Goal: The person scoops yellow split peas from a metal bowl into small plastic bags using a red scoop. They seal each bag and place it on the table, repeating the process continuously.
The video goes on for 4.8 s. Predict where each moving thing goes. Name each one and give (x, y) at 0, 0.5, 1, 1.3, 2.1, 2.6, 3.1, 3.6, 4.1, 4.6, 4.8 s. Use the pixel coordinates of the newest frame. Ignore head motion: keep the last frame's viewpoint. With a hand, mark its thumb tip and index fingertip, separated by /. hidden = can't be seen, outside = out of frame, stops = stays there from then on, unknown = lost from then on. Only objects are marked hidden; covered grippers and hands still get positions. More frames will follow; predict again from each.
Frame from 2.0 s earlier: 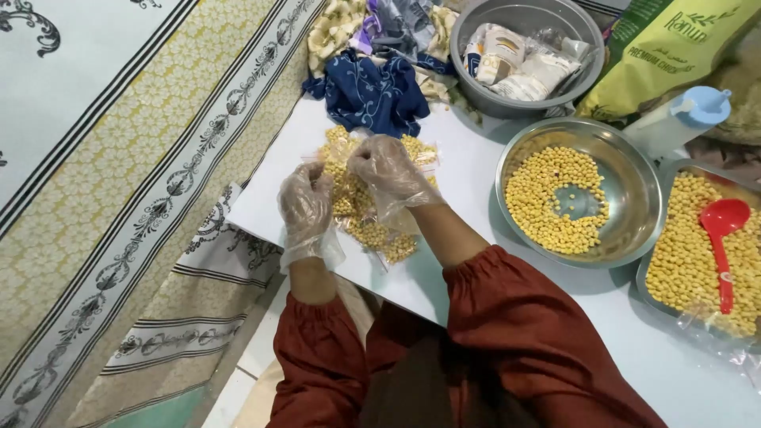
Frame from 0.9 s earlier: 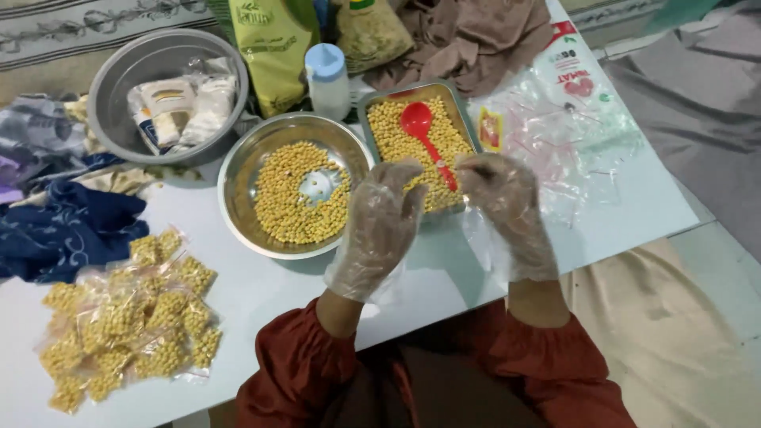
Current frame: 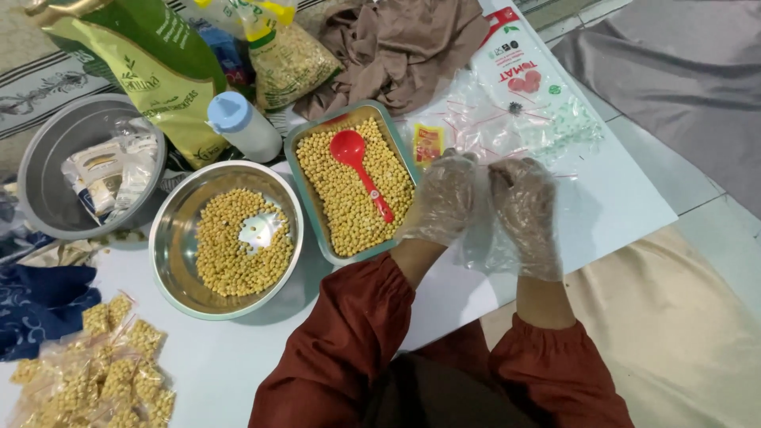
small clear zip bag: (482, 178) (446, 191) (193, 205) (147, 196) (146, 213) (169, 211) (156, 224) (157, 221) (160, 220) (166, 216) (173, 212)
left hand: (474, 182)/(472, 172) (433, 198)/(432, 191) (202, 217)/(211, 216) (150, 216)/(151, 218) (174, 232)/(177, 219) (177, 226)/(196, 221) (181, 232)/(194, 222) (187, 234)/(197, 224) (177, 233)/(196, 229) (185, 229)/(203, 223) (182, 227)/(202, 221)
right hand: (492, 170)/(492, 168) (458, 174)/(454, 166) (229, 219)/(226, 211) (180, 217)/(186, 219) (181, 237)/(177, 226) (189, 227)/(193, 213) (143, 267)/(145, 247) (178, 246)/(165, 234) (171, 248)/(155, 238) (184, 238)/(177, 226) (183, 237)/(182, 228)

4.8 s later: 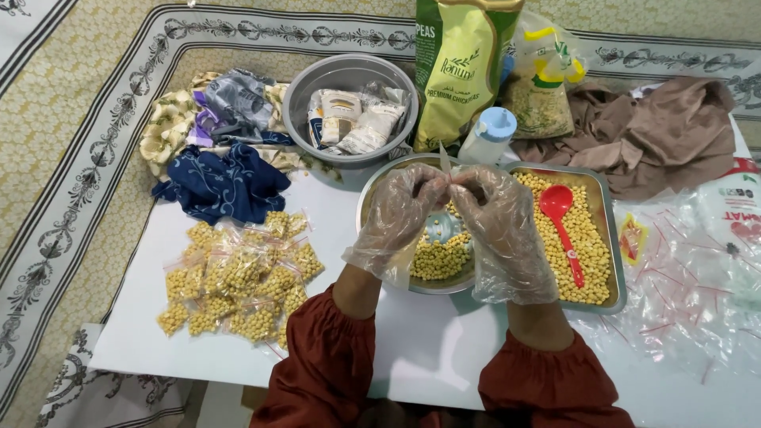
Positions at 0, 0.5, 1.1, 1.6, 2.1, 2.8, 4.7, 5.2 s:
small clear zip bag: (446, 166) (441, 172) (441, 178) (440, 174) (446, 192) (443, 197) (422, 215) (424, 215)
left hand: (441, 181)/(448, 184) (432, 180)/(442, 187) (438, 186)/(444, 189) (445, 189)/(446, 191) (436, 188)/(440, 190) (443, 194)/(441, 195) (430, 214)/(420, 209) (430, 211)/(413, 207)
right hand: (450, 189)/(450, 182) (452, 190)/(441, 182) (438, 192)/(438, 183) (445, 189)/(443, 195) (458, 188)/(455, 197) (453, 194)/(446, 187) (437, 217)/(434, 207) (443, 218)/(451, 194)

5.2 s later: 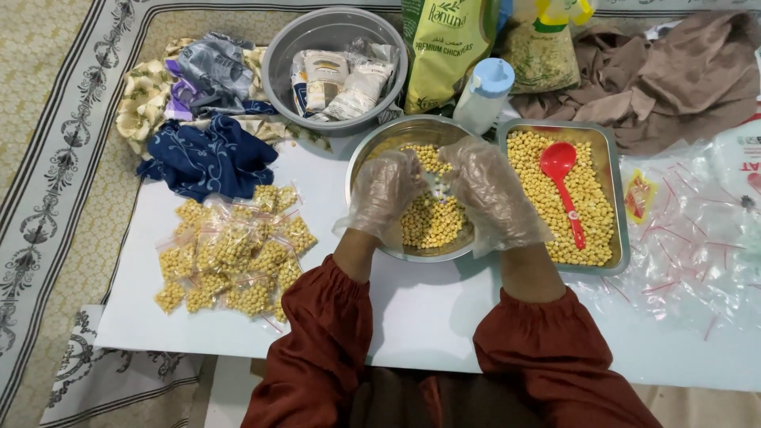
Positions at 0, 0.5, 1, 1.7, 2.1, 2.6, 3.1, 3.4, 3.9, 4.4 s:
small clear zip bag: (423, 182) (429, 187) (408, 188) (425, 188) (400, 192) (430, 188) (400, 189) (423, 189) stops
left hand: (430, 177)/(411, 174) (435, 192)/(420, 185) (414, 168)/(399, 175) (463, 205)/(454, 183) (400, 174)/(392, 165) (452, 205)/(448, 178) (394, 214)/(392, 162) (435, 194)/(425, 186) (422, 192)/(415, 177) (428, 187)/(416, 178)
right hand: (441, 185)/(449, 158) (437, 183)/(439, 172) (442, 244)/(425, 190) (421, 181)/(417, 176) (397, 210)/(403, 199) (429, 177)/(422, 160) (411, 209)/(402, 200) (462, 232)/(443, 176) (437, 188)/(450, 168) (435, 195)/(432, 188)

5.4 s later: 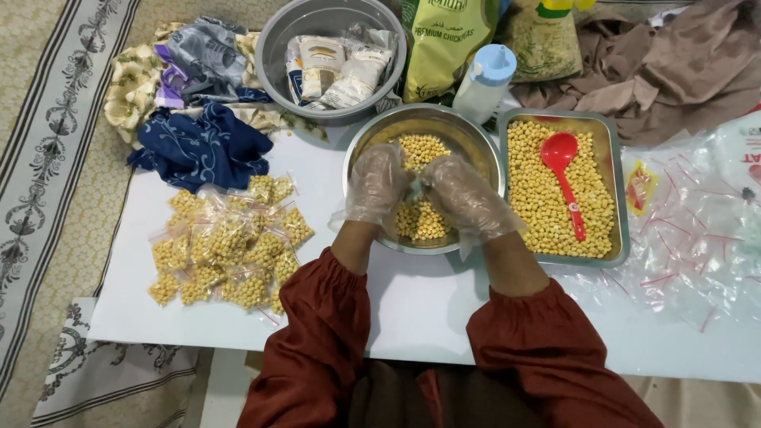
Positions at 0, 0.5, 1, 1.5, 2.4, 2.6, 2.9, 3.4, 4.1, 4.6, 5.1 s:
small clear zip bag: (408, 182) (427, 177) (405, 180) (423, 172) (424, 173) (416, 176) (402, 179) (422, 173) (433, 173) stops
left hand: (412, 161)/(402, 161) (448, 191)/(433, 176) (406, 168)/(395, 154) (432, 176)/(418, 163) (446, 195)/(438, 168) (426, 179)/(409, 165) (401, 160)/(394, 145) (458, 187)/(447, 166) (456, 189)/(447, 172) (455, 180)/(454, 170) (444, 152)/(448, 160)
right hand: (428, 175)/(423, 174) (444, 162)/(434, 147) (432, 181)/(422, 180) (447, 163)/(422, 150) (435, 164)/(420, 153) (424, 190)/(431, 173) (416, 187)/(411, 201) (413, 164)/(418, 152) (448, 169)/(442, 156) (448, 161)/(436, 147) (448, 157)/(435, 149)

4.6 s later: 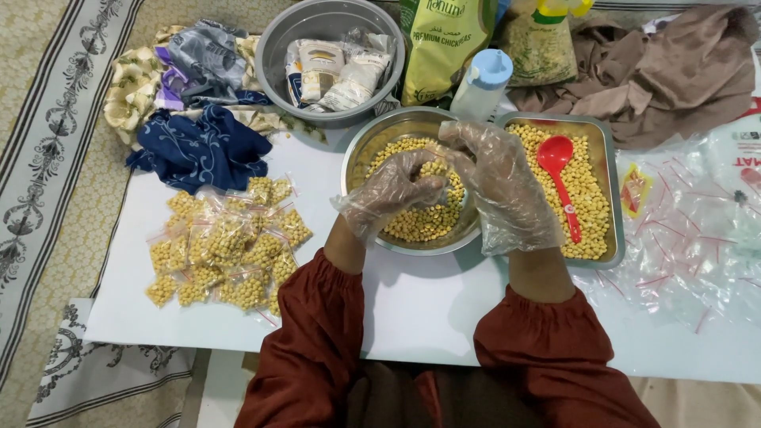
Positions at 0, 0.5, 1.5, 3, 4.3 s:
small clear zip bag: (433, 172) (433, 170) (440, 174) (410, 163) (210, 203)
left hand: (452, 183)/(451, 174) (441, 156)/(445, 163) (450, 189)/(434, 183) (393, 167)/(389, 164) (306, 236)/(302, 221)
right hand: (445, 164)/(434, 150) (445, 160)/(432, 152) (443, 172)/(440, 163) (423, 161)/(418, 158) (382, 215)/(377, 204)

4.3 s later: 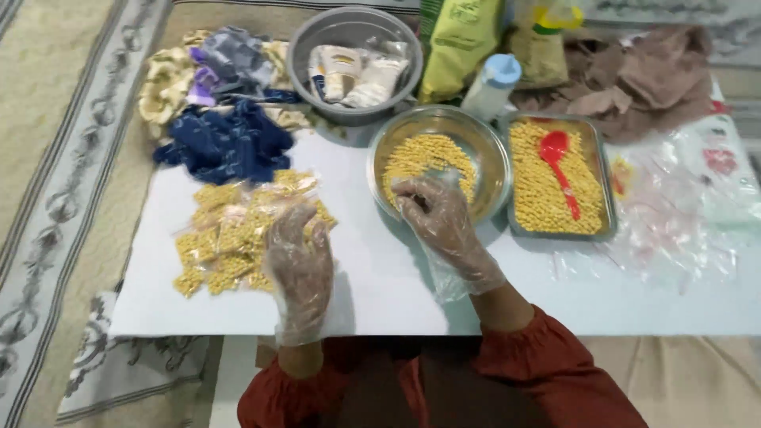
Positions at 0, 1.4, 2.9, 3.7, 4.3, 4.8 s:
small clear zip bag: hidden (679, 221) (466, 140) (474, 157) (478, 162) (479, 164)
left hand: (324, 224)/(320, 210) (676, 212)/(669, 209) (466, 140)/(462, 145) (473, 147)/(466, 157) (475, 160)/(465, 168) (478, 160)/(468, 168)
right hand: (397, 204)/(392, 194) (695, 218)/(691, 218) (469, 139)/(472, 128) (485, 155)/(473, 135) (484, 168)/(467, 135) (486, 163)/(469, 128)

